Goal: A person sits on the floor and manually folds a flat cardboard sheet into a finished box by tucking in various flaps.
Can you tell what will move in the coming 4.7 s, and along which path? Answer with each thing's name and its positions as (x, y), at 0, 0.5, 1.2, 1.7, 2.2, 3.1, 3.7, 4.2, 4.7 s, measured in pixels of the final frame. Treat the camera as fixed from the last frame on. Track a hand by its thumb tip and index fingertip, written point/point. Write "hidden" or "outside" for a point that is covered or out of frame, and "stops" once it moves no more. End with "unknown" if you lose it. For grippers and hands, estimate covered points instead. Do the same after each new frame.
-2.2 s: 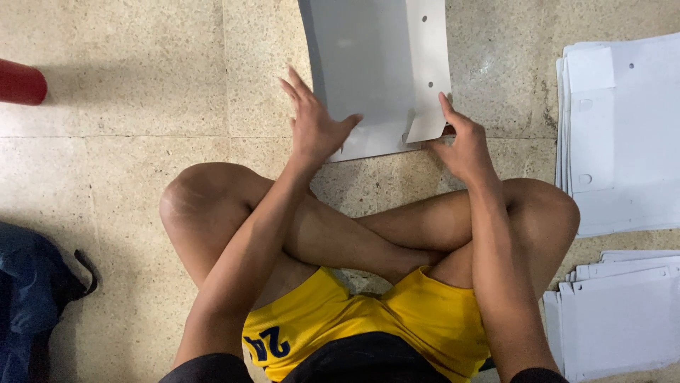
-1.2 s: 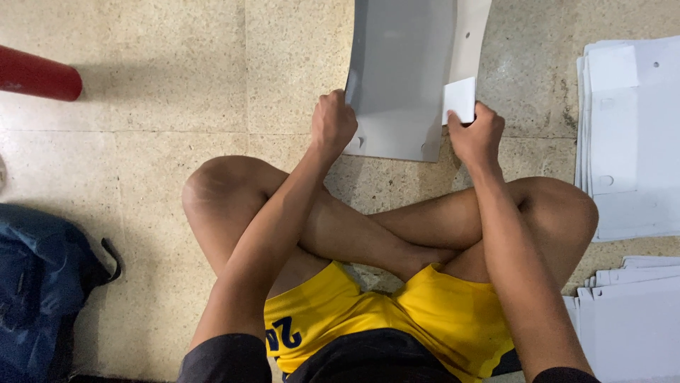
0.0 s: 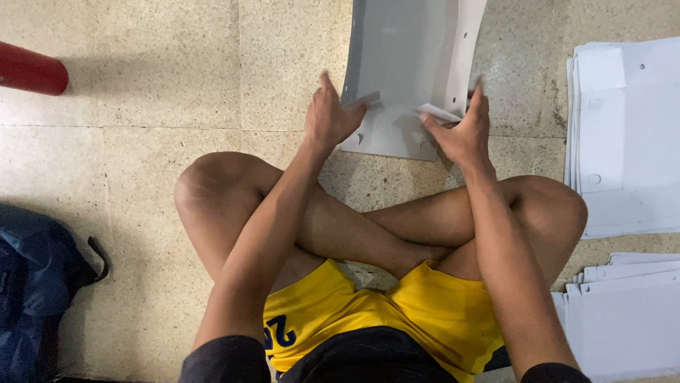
grey-white folding cardboard box blank: (404, 64) (410, 61) (416, 53) (414, 54) (414, 55) (365, 89) (353, 78) stops
left hand: (363, 108)/(325, 76) (354, 143)/(340, 72) (371, 114)/(363, 99) (374, 113)/(358, 93) (367, 121)/(357, 59) (409, 177)/(403, 171) (394, 160)/(397, 153) (394, 155)/(399, 141) (392, 147)/(396, 148)
right hand: (422, 117)/(475, 80) (409, 156)/(471, 83) (450, 113)/(469, 94) (432, 117)/(460, 93) (432, 120)/(482, 76) (409, 144)/(409, 152) (401, 145)/(402, 146) (411, 147)/(402, 156) (414, 145)/(404, 155)

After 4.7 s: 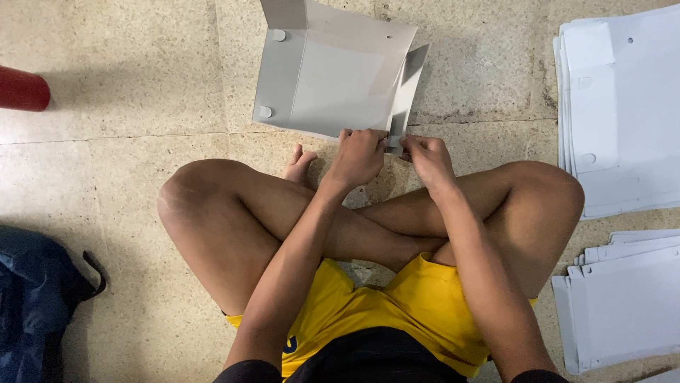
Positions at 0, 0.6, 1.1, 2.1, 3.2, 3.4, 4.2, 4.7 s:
grey-white folding cardboard box blank: (338, 77) (336, 76) (334, 77) (333, 78) (332, 79) (332, 78) (329, 81) (375, 74)
left hand: (382, 143)/(386, 143) (378, 142)/(386, 138) (374, 141)/(383, 142) (376, 142)/(384, 139) (374, 144)/(379, 133) (376, 140)/(380, 141) (355, 160)/(361, 158) (343, 155)/(353, 148)
right hand: (404, 140)/(394, 150) (396, 146)/(391, 152) (393, 144)/(387, 150) (396, 144)/(394, 146) (384, 153)/(390, 146) (383, 153)/(391, 148) (413, 139)/(453, 106) (413, 145)/(421, 124)

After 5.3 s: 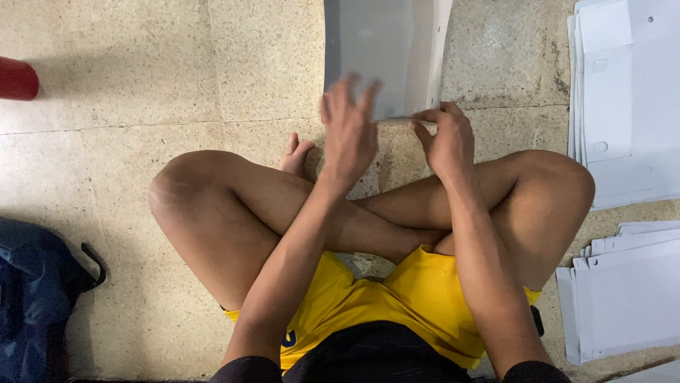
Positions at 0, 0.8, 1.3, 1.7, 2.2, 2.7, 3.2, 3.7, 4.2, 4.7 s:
grey-white folding cardboard box blank: (385, 55) (367, 58) (363, 51) (346, 65) (343, 72) (342, 75) stops
left hand: (361, 113)/(373, 87) (332, 144)/(336, 145) (415, 103)/(419, 104) (418, 100)/(427, 101) (416, 93)/(428, 96) (414, 98)/(423, 105) (414, 95)/(407, 118) (416, 102)/(420, 110) stops
right hand: (414, 127)/(417, 116) (420, 118)/(431, 92) (420, 100)/(444, 74) (432, 91)/(431, 82) (433, 93)/(426, 104) (432, 97)/(430, 108) (429, 105)/(431, 110) (427, 106)/(429, 110) (425, 104)/(427, 110) (428, 107)/(432, 118)

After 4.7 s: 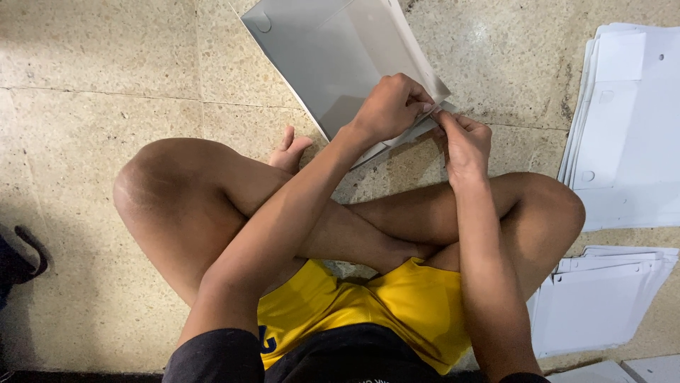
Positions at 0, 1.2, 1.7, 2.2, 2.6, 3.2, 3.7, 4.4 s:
left hand: (425, 106)/(428, 108) (425, 104)/(427, 109) (424, 103)/(428, 109) (425, 106)/(429, 108) (428, 100)/(433, 107) (428, 100)/(431, 107) (425, 94)/(428, 84) (413, 94)/(418, 100)
right hand: (436, 109)/(438, 122) (433, 109)/(440, 130) (436, 103)/(441, 121) (443, 113)/(447, 127) (442, 104)/(443, 108) (440, 101)/(440, 119) (441, 103)/(437, 96) (415, 106)/(424, 91)

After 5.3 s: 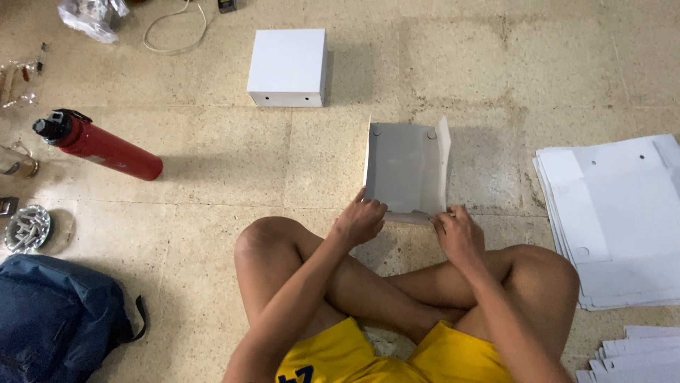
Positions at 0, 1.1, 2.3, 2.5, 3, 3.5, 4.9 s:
grey-white folding cardboard box blank: (406, 172) (412, 161) (406, 157) (406, 156) (409, 154) (407, 155) (397, 145)
left hand: (373, 217)/(372, 213) (370, 205)/(373, 205) (366, 196)/(366, 195) (362, 196)/(363, 197) (366, 193)/(366, 193) (368, 200)/(364, 194) (388, 207)/(394, 204)
right hand: (435, 219)/(440, 224) (431, 217)/(434, 216) (429, 211)/(439, 204) (429, 209)/(441, 201) (432, 209)/(442, 200) (430, 209)/(443, 196) (436, 205)/(446, 185)

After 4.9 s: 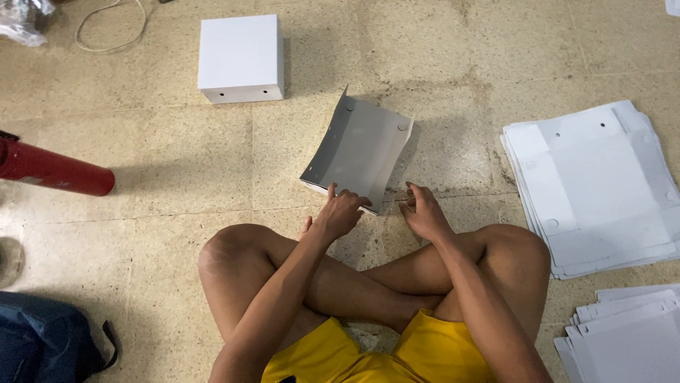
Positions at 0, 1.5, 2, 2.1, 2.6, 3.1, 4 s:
grey-white folding cardboard box blank: (359, 152) (363, 176) (374, 179) (374, 179) (377, 171) (371, 169) (364, 168)
left hand: (359, 213)/(365, 210) (357, 220)/(374, 208) (356, 218)/(370, 198) (355, 215)/(368, 192) (356, 211)/(371, 205) (345, 193)/(340, 172) (328, 196)/(332, 157)
right hand: (404, 204)/(411, 184) (417, 201)/(419, 184) (392, 237)/(382, 214) (389, 229)/(383, 215) (388, 215)/(389, 214) (418, 192)/(439, 166) (419, 195)/(425, 193)

